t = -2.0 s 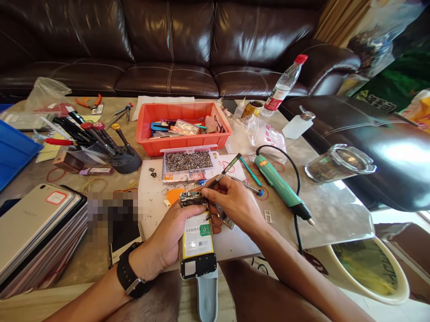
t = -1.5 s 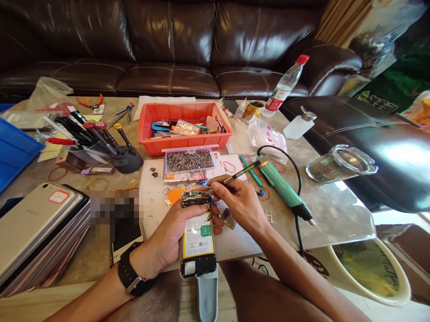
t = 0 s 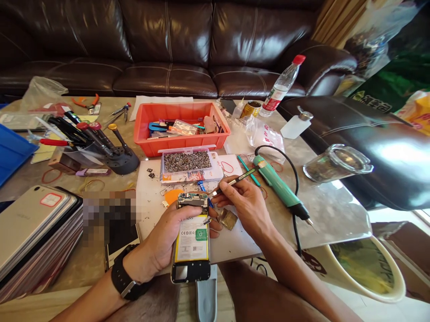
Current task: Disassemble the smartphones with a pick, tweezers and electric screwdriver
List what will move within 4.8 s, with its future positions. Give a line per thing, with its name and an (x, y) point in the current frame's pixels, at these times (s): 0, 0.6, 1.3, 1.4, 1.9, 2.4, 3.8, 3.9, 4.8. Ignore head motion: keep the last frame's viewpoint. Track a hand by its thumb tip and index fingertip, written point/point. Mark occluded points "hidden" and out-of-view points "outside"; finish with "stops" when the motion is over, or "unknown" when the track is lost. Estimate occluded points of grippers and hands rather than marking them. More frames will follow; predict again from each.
thin black metal pry tool: (236, 180) (236, 178) (235, 179) (235, 179) (236, 179) (227, 178) (244, 184) (246, 185) (229, 181)
left hand: (206, 209)/(213, 206) (203, 209)/(213, 211) (205, 210)/(211, 209) (204, 211)/(211, 211) (203, 210)/(211, 211) (207, 211)/(211, 212) (208, 208)/(210, 204) (208, 207)/(210, 203) (214, 205)/(210, 197)
right hand: (217, 181)/(219, 186) (216, 183)/(215, 188) (218, 183)/(216, 189) (217, 183)/(217, 189) (217, 186)/(215, 190) (212, 182)/(213, 193) (214, 189)/(210, 197) (216, 185)/(208, 197) (204, 187)/(208, 200)

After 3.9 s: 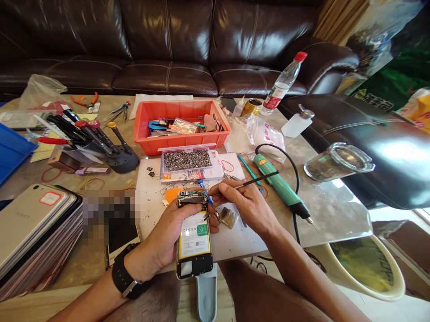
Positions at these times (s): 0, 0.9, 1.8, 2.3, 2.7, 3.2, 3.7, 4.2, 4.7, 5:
opened smartphone with yellow-edged battery: (194, 236) (197, 235) (197, 234) (187, 234) (178, 233) (168, 232) (173, 234) (178, 237) (184, 246) (185, 248)
thin black metal pry tool: (247, 183) (229, 180) (235, 178) (238, 161) (236, 174) stops
phone motherboard: (192, 196) (191, 196) (192, 196) (184, 193) (175, 192) (163, 192) (170, 194) (181, 199) (188, 203) (190, 205)
left hand: (208, 206)/(210, 202) (214, 204)/(210, 196) (210, 203)/(212, 194) (195, 203)/(206, 203) unknown
right hand: (216, 184)/(208, 196) (204, 186)/(208, 199) (206, 183)/(208, 195) (225, 175)/(231, 191) (238, 182)/(242, 180) (202, 196)/(204, 199) (206, 192)/(204, 194) (187, 215)/(182, 218) (196, 224)/(192, 225) (195, 226)/(192, 232)

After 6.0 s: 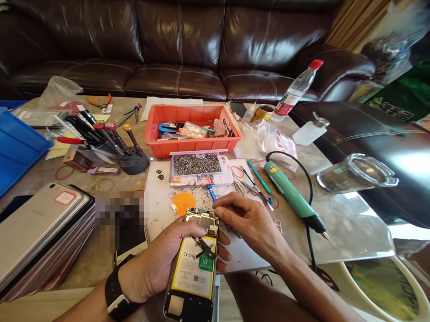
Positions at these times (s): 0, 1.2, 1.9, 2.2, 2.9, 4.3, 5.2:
opened smartphone with yellow-edged battery: (196, 266) (194, 255) (189, 256) (190, 253) (189, 254) (190, 258) (190, 261)
thin black metal pry tool: (250, 180) (262, 187) (246, 231) (241, 244) (233, 245) (242, 195) (238, 188)
phone motherboard: (202, 219) (197, 214) (193, 216) (192, 215) (191, 215) (199, 219) (201, 221)
black perforated bracket strip: (203, 246) (194, 246) (192, 246) (192, 245) (192, 243) (193, 249) (194, 253)
left hand: (205, 230)/(224, 237) (196, 217)/(216, 224) (182, 197)/(212, 215) (183, 197)/(215, 211) (183, 198)/(210, 217) (187, 199)/(217, 226) (190, 200)/(220, 221)
right hand: (215, 209)/(212, 210) (253, 184)/(260, 187) (210, 223)/(203, 218) (211, 226)/(203, 222) (211, 226)/(198, 219) (205, 199)/(207, 206) (206, 196)/(209, 201)

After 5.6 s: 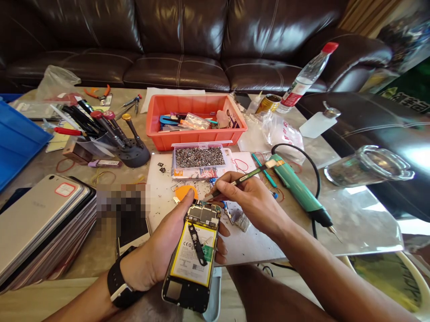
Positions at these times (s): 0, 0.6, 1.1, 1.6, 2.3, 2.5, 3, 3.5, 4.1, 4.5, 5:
thin black metal pry tool: (243, 178) (214, 186) (207, 183) (204, 183) (202, 185) (201, 187) (207, 180) (206, 183) (262, 182) (257, 191) (253, 189)
left hand: (193, 191)/(225, 210) (195, 193)/(223, 222) (195, 194)/(224, 226) (195, 195)/(225, 233) (195, 196)/(225, 233) (196, 197)/(225, 237) (196, 194)/(227, 231) (196, 196)/(225, 225) (194, 194)/(228, 218) (194, 191)/(222, 216) (196, 190)/(225, 201)
right hand: (216, 180)/(215, 192) (201, 199)/(206, 208) (203, 202)/(208, 209) (202, 204)/(207, 209) (201, 203)/(210, 210) (204, 202)/(213, 209) (203, 197)/(210, 209) (200, 208)/(208, 218) (239, 178)/(225, 193) (219, 195)/(215, 200) (215, 192)/(212, 202)

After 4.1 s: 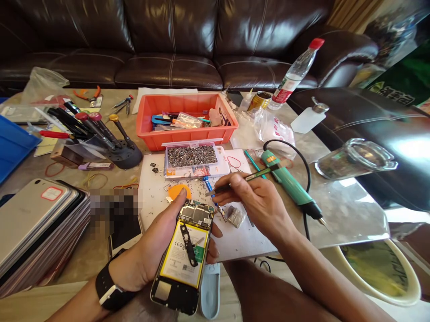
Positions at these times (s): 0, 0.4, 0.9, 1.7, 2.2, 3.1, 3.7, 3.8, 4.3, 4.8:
thin black metal pry tool: (249, 178) (246, 187) (242, 185) (225, 176) (220, 175) (209, 164) (229, 169) (230, 173) (233, 170) (210, 194)
phone motherboard: (196, 215) (194, 211) (192, 208) (194, 208) (195, 210) (194, 210) (193, 208) stops
left hand: (186, 193)/(219, 215) (185, 190)/(213, 214) (187, 188)/(215, 198) (184, 188)/(216, 201) (188, 190)/(213, 205) (187, 191)/(220, 208) (187, 190)/(216, 204) (187, 191)/(215, 205) (185, 191)/(211, 205) (184, 189)/(210, 206)
right hand: (226, 175)/(215, 191) (210, 192)/(206, 198) (205, 190)/(203, 199) (199, 180)/(200, 208) (200, 178)/(206, 199) (196, 176)/(203, 193) (209, 176)/(210, 190) (207, 182)/(207, 193) (212, 176)/(211, 190) (198, 209)/(206, 208)

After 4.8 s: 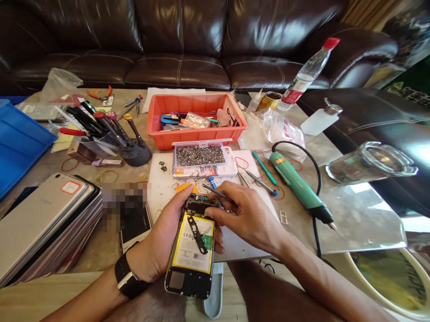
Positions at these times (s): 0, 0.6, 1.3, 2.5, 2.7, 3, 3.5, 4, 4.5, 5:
thin black metal pry tool: (219, 194) (220, 182) (213, 186) (217, 185) (215, 188) (203, 199) (229, 175) (213, 199) (211, 226) (218, 217)
phone motherboard: (202, 205) (202, 202) (201, 200) (202, 200) (202, 200) (201, 199) (207, 190) (206, 198) (200, 206) (200, 205)
left hand: (193, 188)/(219, 205) (189, 185)/(218, 207) (188, 187)/(221, 206) (189, 188)/(219, 213) (190, 189)/(219, 215) (190, 191)/(219, 217) (189, 187)/(220, 210) (189, 186)/(221, 207) (192, 187)/(225, 196) (191, 185)/(226, 199)
right hand: (207, 208)/(215, 207) (205, 199)/(212, 205) (210, 198)/(215, 201) (209, 201)/(231, 210) (208, 201)/(231, 212) (208, 200)/(219, 212) (210, 191)/(224, 201) (215, 200)/(212, 200) (216, 215)/(211, 212) (217, 211)/(214, 211)

